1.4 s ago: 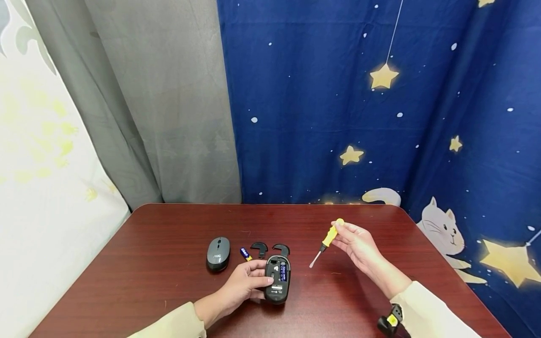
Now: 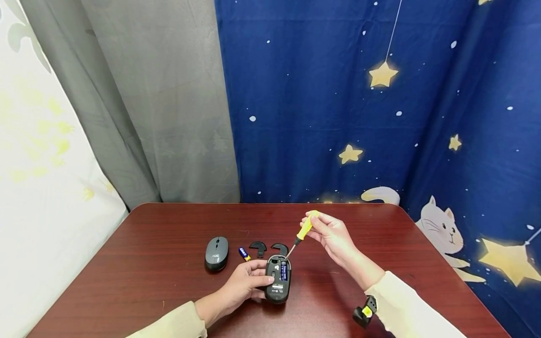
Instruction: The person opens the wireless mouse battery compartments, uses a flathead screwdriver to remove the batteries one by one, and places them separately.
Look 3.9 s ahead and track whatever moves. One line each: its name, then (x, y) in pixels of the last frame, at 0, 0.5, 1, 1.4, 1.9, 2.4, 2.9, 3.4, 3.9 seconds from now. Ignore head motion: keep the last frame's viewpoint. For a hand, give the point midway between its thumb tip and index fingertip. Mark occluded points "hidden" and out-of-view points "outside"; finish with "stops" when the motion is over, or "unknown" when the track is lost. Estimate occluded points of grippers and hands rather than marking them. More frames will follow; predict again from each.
yellow-handled flathead screwdriver: (302, 235) (300, 236) (297, 238) (297, 241) (295, 244) (295, 247) (299, 241) (300, 239) (297, 242)
right hand: (303, 216) (299, 220) (297, 223) (294, 228) (291, 233) (292, 229) (298, 224) (299, 223) (293, 231)

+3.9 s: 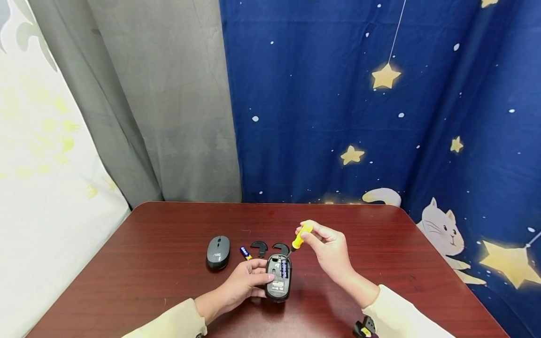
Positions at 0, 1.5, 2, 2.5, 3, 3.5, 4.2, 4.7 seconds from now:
black wireless mouse with open battery compartment: (278, 277) (278, 281) (277, 284) (279, 286) (279, 286) (278, 282) (278, 286) (278, 289)
blue battery: (284, 269) (284, 274) (284, 276) (285, 279) (286, 280) (284, 274) (284, 278) (285, 282)
left hand: (269, 272) (269, 275) (269, 277) (271, 280) (272, 281) (269, 276) (270, 280) (270, 283)
right hand: (295, 231) (294, 224) (299, 221) (299, 221) (300, 222) (300, 219) (288, 225) (294, 221)

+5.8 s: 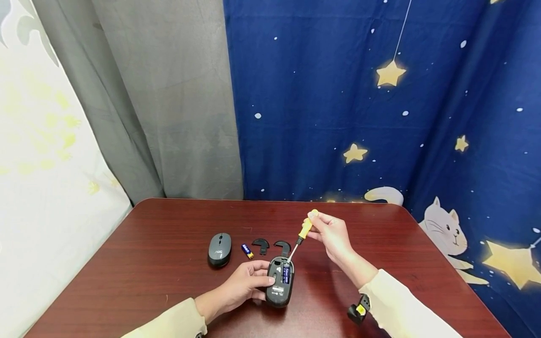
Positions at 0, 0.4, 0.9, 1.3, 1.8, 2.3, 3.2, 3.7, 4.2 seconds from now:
yellow-handled flathead screwdriver: (303, 234) (302, 236) (302, 241) (304, 241) (303, 245) (304, 244) (304, 242) (310, 235) (323, 225)
right hand: (302, 217) (301, 218) (301, 223) (301, 224) (302, 227) (302, 227) (303, 226) (312, 218) (326, 209)

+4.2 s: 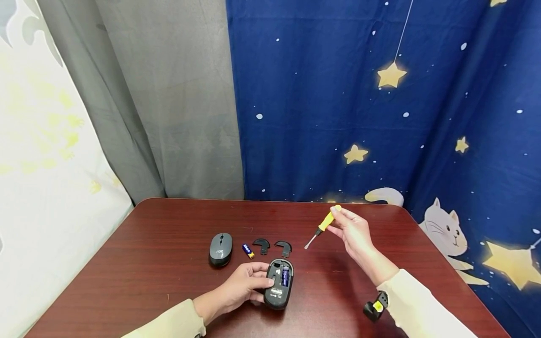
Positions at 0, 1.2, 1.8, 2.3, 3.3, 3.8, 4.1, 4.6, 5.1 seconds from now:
yellow-handled flathead screwdriver: (324, 225) (343, 220) (349, 226) (352, 231) (353, 242) (352, 246) stops
right hand: (327, 209) (349, 214) (354, 225) (356, 234) (358, 243) (357, 252) (357, 258) (357, 260) (354, 263)

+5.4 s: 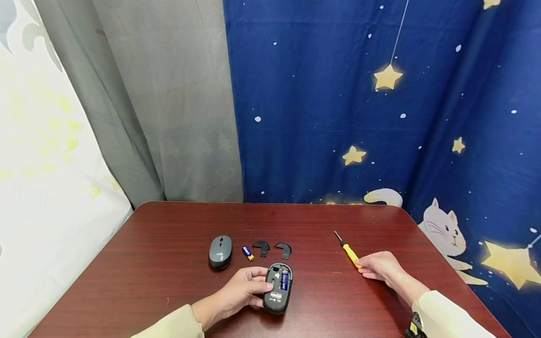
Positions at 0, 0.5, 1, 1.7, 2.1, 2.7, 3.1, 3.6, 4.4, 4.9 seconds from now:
right hand: (354, 265) (354, 266) (355, 266) (353, 254) (343, 252) (322, 253) (304, 256) (288, 264) (283, 272) (282, 273)

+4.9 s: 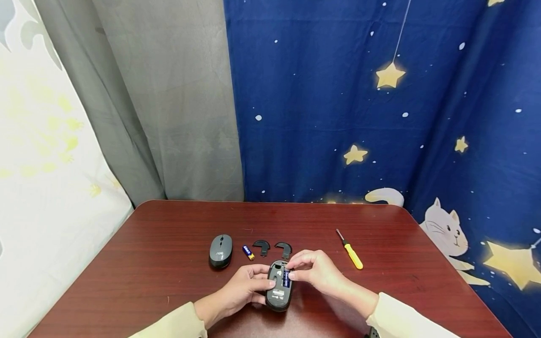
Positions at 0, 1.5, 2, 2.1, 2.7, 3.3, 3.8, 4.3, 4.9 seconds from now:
blue battery: (287, 279) (286, 280) (287, 283) (287, 284) (288, 285) (289, 286) (291, 274) (297, 262) (313, 255)
left hand: (272, 280) (272, 281) (272, 284) (272, 285) (273, 286) (274, 289) stops
right hand: (282, 273) (281, 273) (281, 277) (281, 278) (283, 282) (285, 281) (286, 266) (290, 254) (306, 248)

